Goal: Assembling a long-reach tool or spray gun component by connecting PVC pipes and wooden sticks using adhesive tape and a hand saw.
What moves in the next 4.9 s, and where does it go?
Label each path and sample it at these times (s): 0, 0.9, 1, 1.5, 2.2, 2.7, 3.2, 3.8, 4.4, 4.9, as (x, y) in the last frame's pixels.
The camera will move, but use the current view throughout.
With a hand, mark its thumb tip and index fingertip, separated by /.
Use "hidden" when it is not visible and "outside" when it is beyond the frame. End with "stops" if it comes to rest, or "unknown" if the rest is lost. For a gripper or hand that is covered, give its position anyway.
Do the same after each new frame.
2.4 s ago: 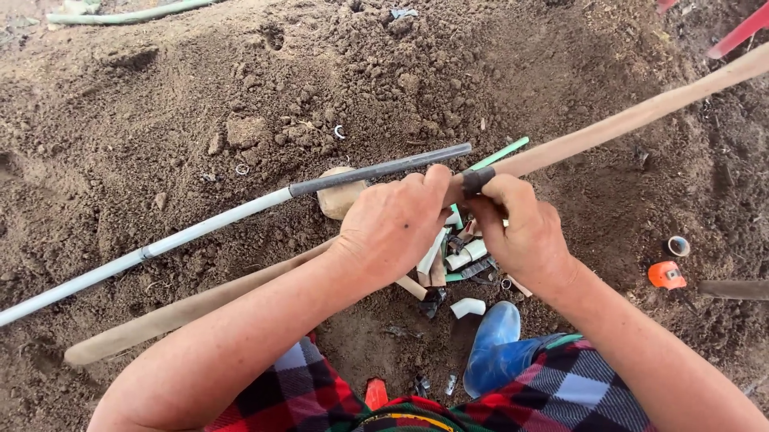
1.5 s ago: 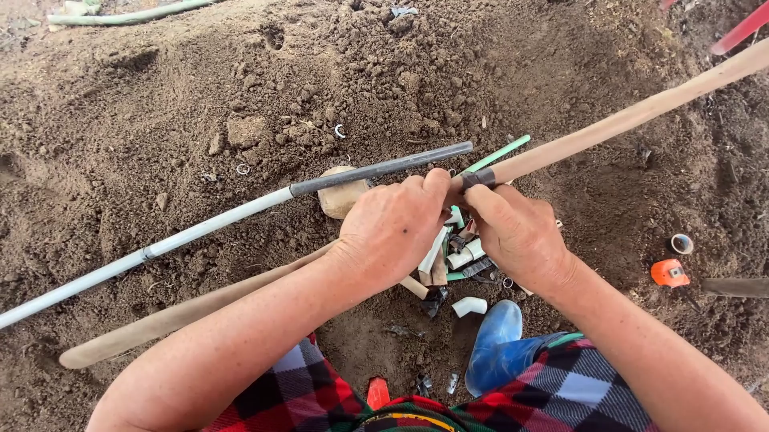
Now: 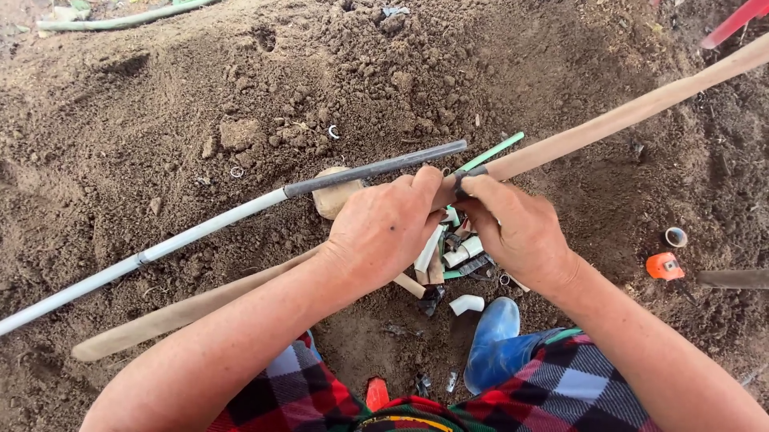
tan pipe with grey elbow: (595, 128) (584, 127) (584, 127) (598, 126) (588, 102) (542, 126) (533, 82) (545, 78) (590, 227) (597, 284)
flattened tan pipe section: (192, 310) (188, 317) (193, 315) (195, 312) (188, 333) (167, 339) (172, 340) (201, 316) (215, 291) (204, 258)
black tape strip: (470, 179) (464, 181) (464, 180) (468, 178) (456, 169) (432, 175) (419, 153) (430, 152) (461, 227) (467, 241)
left hand: (437, 214)/(425, 198) (432, 214)/(422, 199) (432, 214)/(421, 197) (433, 211)/(425, 193) (420, 211)/(411, 186) (416, 211)/(402, 186) (408, 198)/(395, 164) (415, 194)/(400, 160) (435, 275)/(436, 251) (459, 284)/(473, 262)
right hand: (463, 198)/(466, 182) (459, 202)/(456, 203) (458, 202)/(463, 201) (461, 197)/(455, 193) (462, 176)/(453, 169) (440, 187)/(439, 181) (452, 186)/(453, 178) (437, 173)/(435, 179) (451, 180)/(446, 175) (452, 198)/(454, 191)

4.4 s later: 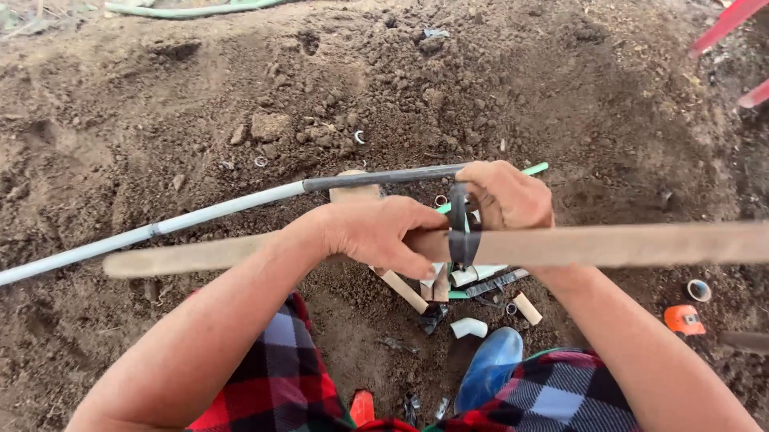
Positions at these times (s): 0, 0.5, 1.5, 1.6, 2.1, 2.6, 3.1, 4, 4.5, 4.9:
tan pipe with grey elbow: (589, 245) (589, 299) (563, 205) (558, 215) (547, 132) (560, 127) (579, 163) (600, 230) (521, 263) (499, 251)
flattened tan pipe section: (216, 254) (213, 220) (160, 237) (160, 232) (179, 271) (155, 307) (180, 278) (153, 230) (185, 182) (176, 193)
black tape strip: (461, 230) (467, 248) (440, 211) (439, 216) (439, 190) (439, 185) (442, 194) (440, 230) (458, 241) (459, 217)
left hand: (430, 273)/(434, 253) (452, 282)/(469, 266) (433, 224)/(437, 213) (430, 226)/(436, 217) (425, 181)/(435, 159) (420, 167)/(426, 187) (427, 184)/(430, 208) (434, 230)/(406, 237) (446, 246)/(428, 245) (432, 240)/(404, 244)
right hand: (458, 183)/(454, 178) (457, 203)/(460, 199) (442, 206)/(435, 188) (446, 200)/(439, 192) (478, 217)/(460, 216) (461, 217)/(453, 216) (464, 197)/(463, 191) (482, 195)/(474, 189) (440, 210)/(435, 190) (462, 191)/(456, 169)

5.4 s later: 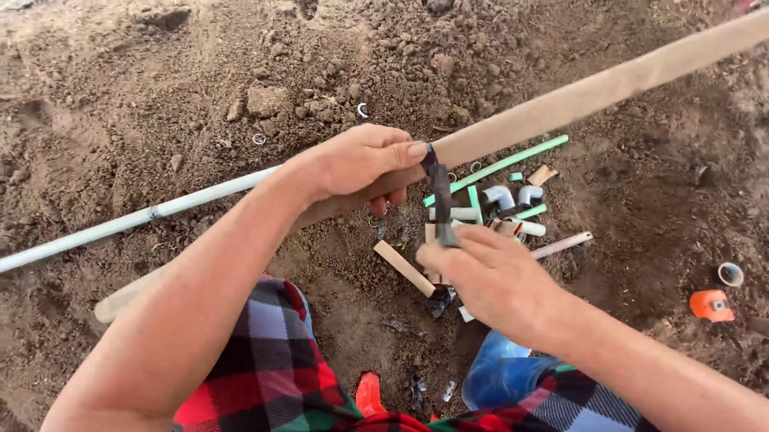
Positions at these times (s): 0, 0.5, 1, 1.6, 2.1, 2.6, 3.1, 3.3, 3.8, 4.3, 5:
tan pipe with grey elbow: (565, 104) (572, 115) (491, 26) (534, 74) (516, 308) (504, 298) (499, 269) (514, 291) (536, 155) (443, 88) (479, 128)
flattened tan pipe section: (138, 292) (116, 298) (269, 197) (86, 328) (139, 193) (143, 185) (139, 216) (134, 227) (83, 308) (26, 399) (130, 249)
black tape strip: (440, 192) (421, 194) (407, 161) (400, 143) (440, 277) (453, 277) (444, 223) (460, 216) (449, 230) (454, 320) (513, 210)
left hand: (426, 149)/(417, 181) (410, 152)/(410, 185) (368, 93)/(381, 123) (389, 137)/(399, 153) (435, 265)/(424, 274) (445, 272)/(420, 277) (435, 273)/(406, 252) (433, 282)/(412, 274) (412, 178)/(403, 202) (376, 134)/(368, 146) (367, 175)/(364, 159)
right hand: (444, 268)/(422, 255) (415, 265)/(396, 261) (421, 282)/(405, 268) (493, 230)/(488, 229) (430, 234)/(420, 246) (414, 241)/(409, 233) (436, 192)/(436, 176) (465, 160)/(467, 144) (475, 256)/(483, 246) (460, 388)/(422, 355) (508, 219)/(502, 197)

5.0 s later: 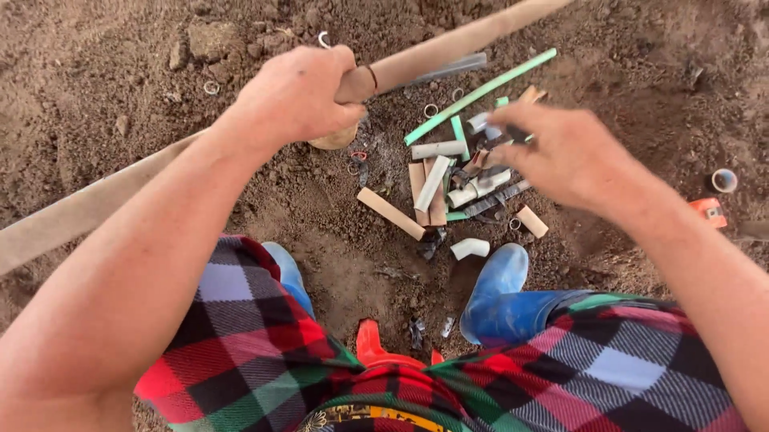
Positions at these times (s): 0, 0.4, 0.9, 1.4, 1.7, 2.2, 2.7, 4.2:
tan pipe with grey elbow: (463, 41) (469, 72) (455, 93) stops
flattened tan pipe section: (84, 210) (122, 133) (229, 172) stops
black tape strip: (505, 134) (493, 129) (475, 119) (468, 124) (477, 121) (466, 126) (446, 146) (459, 164)
left hand: (341, 110)/(336, 92) (410, 71)/(407, 37) (455, 154)/(464, 138) (452, 146)/(449, 137) (456, 153)/(463, 104) (452, 155)/(455, 144) (428, 153)/(431, 150) (413, 165)/(406, 139)
right hand: (499, 145)/(492, 122) (501, 128)/(486, 106) (510, 88)/(497, 58) (506, 95)/(497, 59) (502, 103)/(490, 72) (501, 102)/(491, 69) (499, 133)/(498, 126) (502, 182)/(497, 184)

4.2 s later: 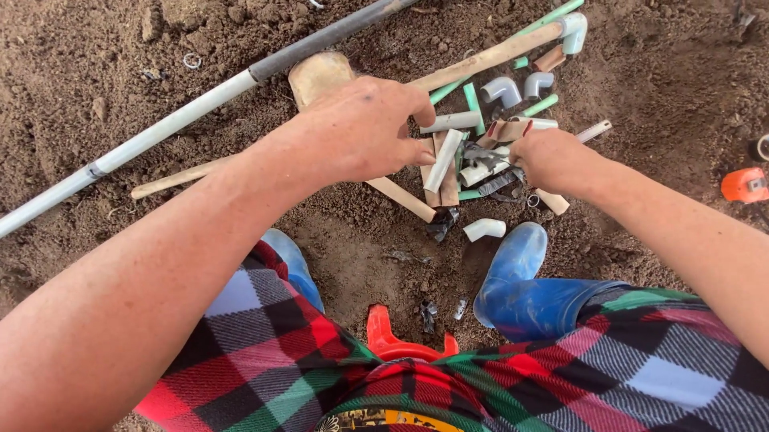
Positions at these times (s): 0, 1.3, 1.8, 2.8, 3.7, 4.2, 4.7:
tan pipe with grey elbow: (483, 61) (483, 61) (483, 61) (483, 61) (483, 61) (483, 61) (454, 57)
black tape strip: (483, 156) (475, 155) (479, 145) (487, 148) (489, 160) (500, 197) (486, 192)
left hand: (429, 159)/(421, 125) (432, 165)/(425, 129) (467, 161)/(457, 134) (468, 163)/(459, 162) (480, 147)/(471, 110) (483, 140)/(463, 88) (399, 106)/(384, 63)
right hand: (526, 165)/(520, 166) (514, 168)/(516, 165) (507, 158)/(494, 157) (504, 148)/(500, 147) (511, 165)/(502, 152) (515, 171)/(512, 166) (415, 131)/(422, 108)

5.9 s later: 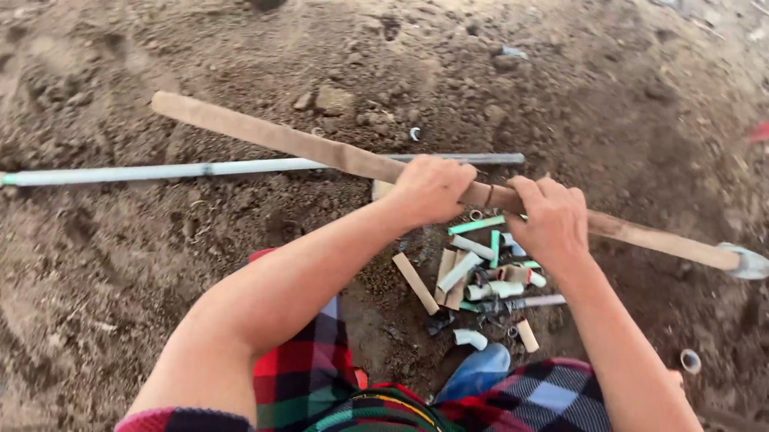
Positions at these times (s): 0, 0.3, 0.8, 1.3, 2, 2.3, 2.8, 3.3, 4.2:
tan pipe with grey elbow: (607, 226) (647, 250) (642, 251) (676, 246) outside (745, 169) outside outside (760, 211)
flattened tan pipe section: (282, 138) (277, 117) (251, 161) (345, 208) stops
left hand: (455, 201)/(454, 183) (457, 173)/(452, 179) (430, 179)/(436, 120) (515, 229)/(491, 213) (554, 235)/(533, 233) (554, 226)/(540, 214) (554, 226)/(544, 213) (526, 211)/(520, 189) (530, 198)/(529, 183)
right hand: (515, 207)/(510, 182) (545, 210)/(548, 209) (585, 230)/(587, 222) (554, 222)/(580, 184) (647, 162)/(609, 177) (625, 163)/(606, 181) (597, 160)/(608, 191) (654, 164)/(646, 184) (563, 188)/(574, 183)

